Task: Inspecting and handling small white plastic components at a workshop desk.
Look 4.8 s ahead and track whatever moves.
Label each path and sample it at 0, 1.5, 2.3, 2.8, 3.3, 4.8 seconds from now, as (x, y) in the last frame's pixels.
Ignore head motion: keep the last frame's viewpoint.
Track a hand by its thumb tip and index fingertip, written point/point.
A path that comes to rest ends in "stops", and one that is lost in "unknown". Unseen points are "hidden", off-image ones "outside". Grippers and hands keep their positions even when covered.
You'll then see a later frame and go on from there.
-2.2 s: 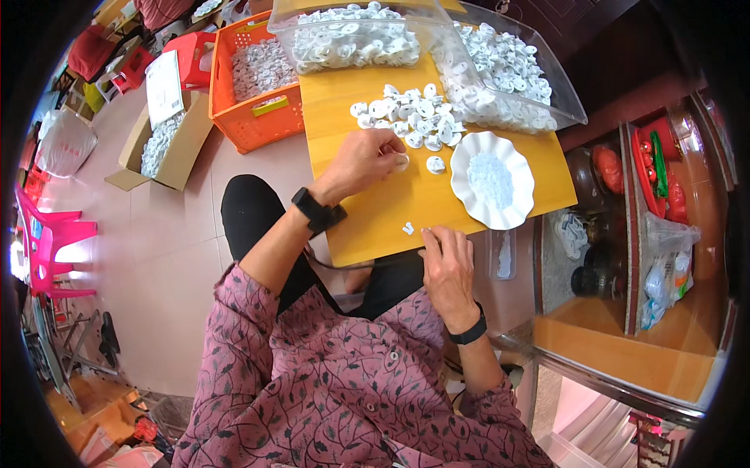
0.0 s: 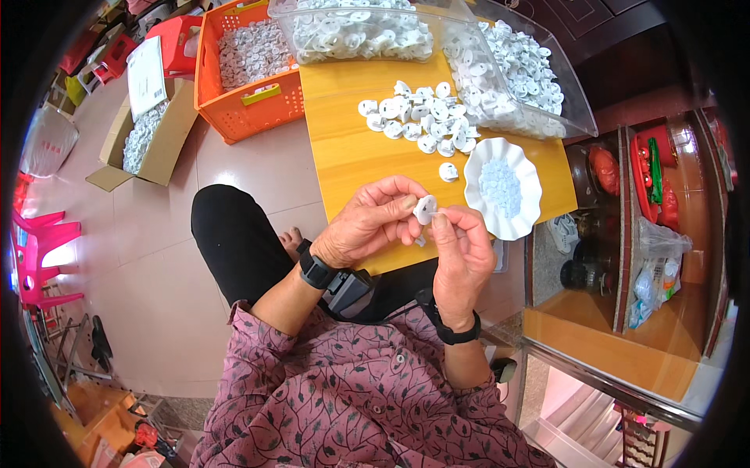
left hand: (407, 196)/(422, 195) (408, 199)/(427, 195) (417, 212)/(429, 204) (412, 202)/(427, 199) (414, 207)/(427, 202) (436, 136)/(433, 131)
right hand: (437, 220)/(442, 215) (438, 217)/(439, 215) (437, 219)/(443, 219) (435, 220)/(440, 215) (435, 216)/(439, 217) (445, 245)/(449, 242)

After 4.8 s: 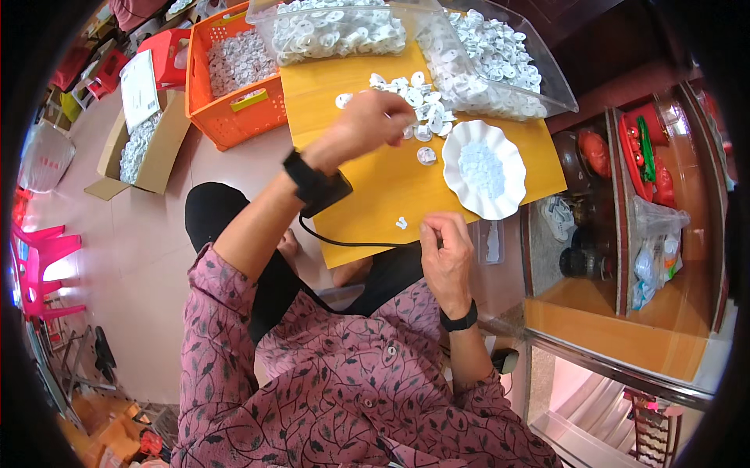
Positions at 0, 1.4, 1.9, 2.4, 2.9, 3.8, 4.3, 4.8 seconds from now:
white plastic disc: (427, 156) hidden (379, 164) (375, 191) (375, 194) (381, 204) stops
tiny white plastic pin: (400, 225) (400, 225) (400, 225) (385, 217) (386, 235) (366, 200) hidden hidden
left hand: (411, 121)/(408, 117) (399, 176)/(398, 166) (380, 170)/(376, 166) (361, 184)/(380, 178) (360, 186)/(380, 180) (367, 200)/(385, 191) (368, 202)/(384, 193) (371, 204)/(386, 195)
right hand: (428, 227)/(431, 223) (422, 223)/(417, 212) (431, 226)/(429, 218) (409, 243)/(404, 225) (408, 248)/(409, 242) (394, 212)/(401, 206) stops

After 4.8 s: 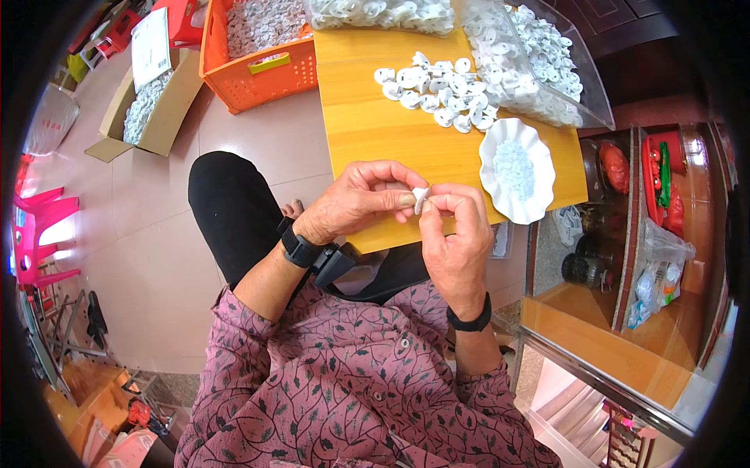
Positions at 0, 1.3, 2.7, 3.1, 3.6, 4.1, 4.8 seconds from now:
white plastic disc: (420, 200) (417, 199) (415, 184) hidden hidden hidden hidden
white plastic disc: (410, 99) (410, 99) (410, 99) (410, 99) (410, 99) (416, 123) (420, 162)
left hand: (407, 194)/(422, 186) (409, 195)/(421, 187) (408, 174)/(418, 169) outside (399, 91)/(402, 81) (418, 129)/(409, 116) (415, 173)/(417, 154)
right hand: (431, 205)/(442, 199) (430, 204)/(435, 200) (435, 212)/(440, 205) (466, 231)/(468, 229) (455, 224)/(455, 208) (457, 224)/(455, 214) (452, 238)/(448, 220)

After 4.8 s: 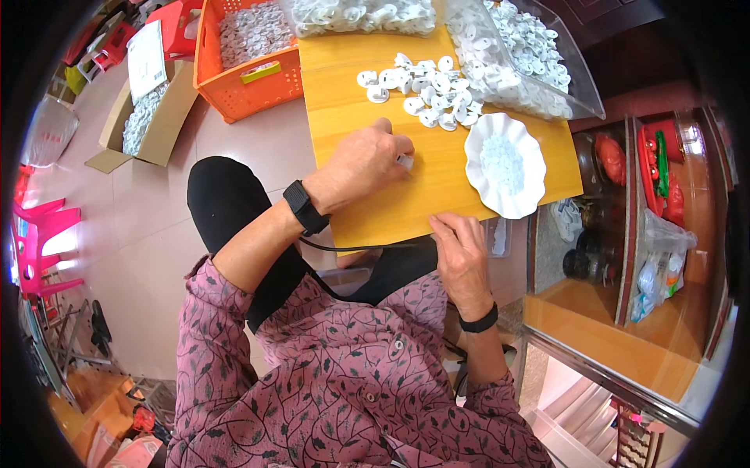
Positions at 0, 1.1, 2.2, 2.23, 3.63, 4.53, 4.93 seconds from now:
white plastic disc: (404, 161) (401, 187) (408, 198) (408, 198) (406, 197) (404, 195) (403, 189)
left hand: (401, 172)/(403, 153) (385, 178)/(408, 173) (399, 195)/(417, 184) (400, 197)/(418, 186) (399, 192)/(416, 185) (396, 190)/(413, 183) (393, 181)/(410, 176)
right hand: (442, 236)/(436, 218) (421, 204)/(434, 179) (424, 207)/(432, 174) (425, 208)/(431, 175) (420, 198)/(435, 181) (420, 197)/(435, 186) (436, 205)/(444, 201)

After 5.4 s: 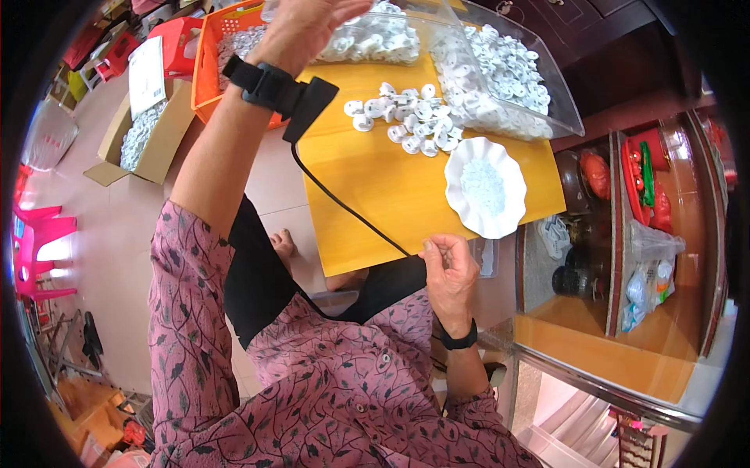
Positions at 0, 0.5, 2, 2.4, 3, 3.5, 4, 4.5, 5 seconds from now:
white plastic disc: (353, 108) hidden (382, 194) (384, 200) (383, 204) (388, 206) (387, 212) (392, 217) (383, 205)
white plastic disc: (362, 122) (366, 123) (357, 141) stops
left hand: outside (364, 109)/(358, 98) (375, 189)/(381, 188) (369, 194)/(382, 190) (367, 203)/(381, 192) (374, 217)/(388, 194) (380, 223)/(392, 199) (386, 232)/(398, 205) (376, 220)/(388, 194)
right hand: (430, 243)/(434, 242) (442, 207)/(471, 181) (434, 259)/(428, 236) (424, 260)/(423, 249) (410, 230)/(405, 219) (403, 224)/(421, 203) (404, 219)/(425, 198) (406, 222)/(423, 200) (406, 211)/(412, 206)

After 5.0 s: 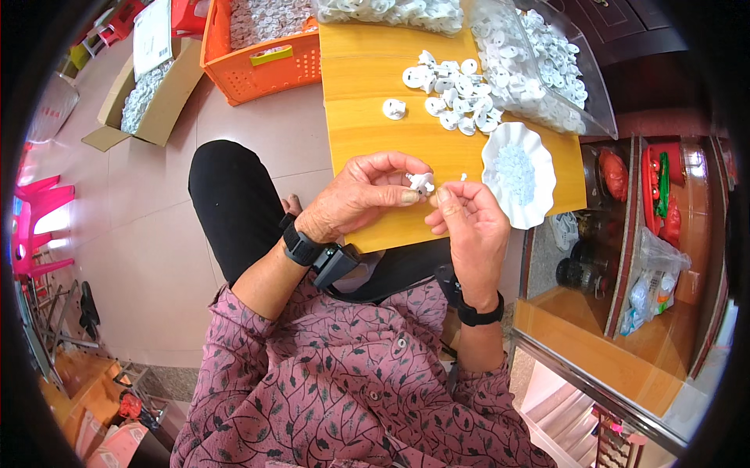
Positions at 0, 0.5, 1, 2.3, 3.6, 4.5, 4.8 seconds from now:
white plastic disc: (394, 109) (394, 109) (394, 109) (394, 109) (419, 172) (419, 212) (421, 192)
tiny white plastic pin: (458, 194) (458, 194) (458, 194) (458, 194) (453, 206) (448, 226) (446, 222)
left hand: (410, 198)/(423, 170) (415, 204)/(427, 179) (416, 207)/(428, 181) outside (408, 150)/(410, 148) (409, 217)/(420, 203) (416, 198)/(426, 188)
right hand: (443, 192)/(448, 186) (435, 195)/(437, 199) (435, 192)/(435, 200) (437, 216)/(440, 216) (461, 240)/(459, 210) (455, 238)/(455, 229) (457, 236)/(460, 234)

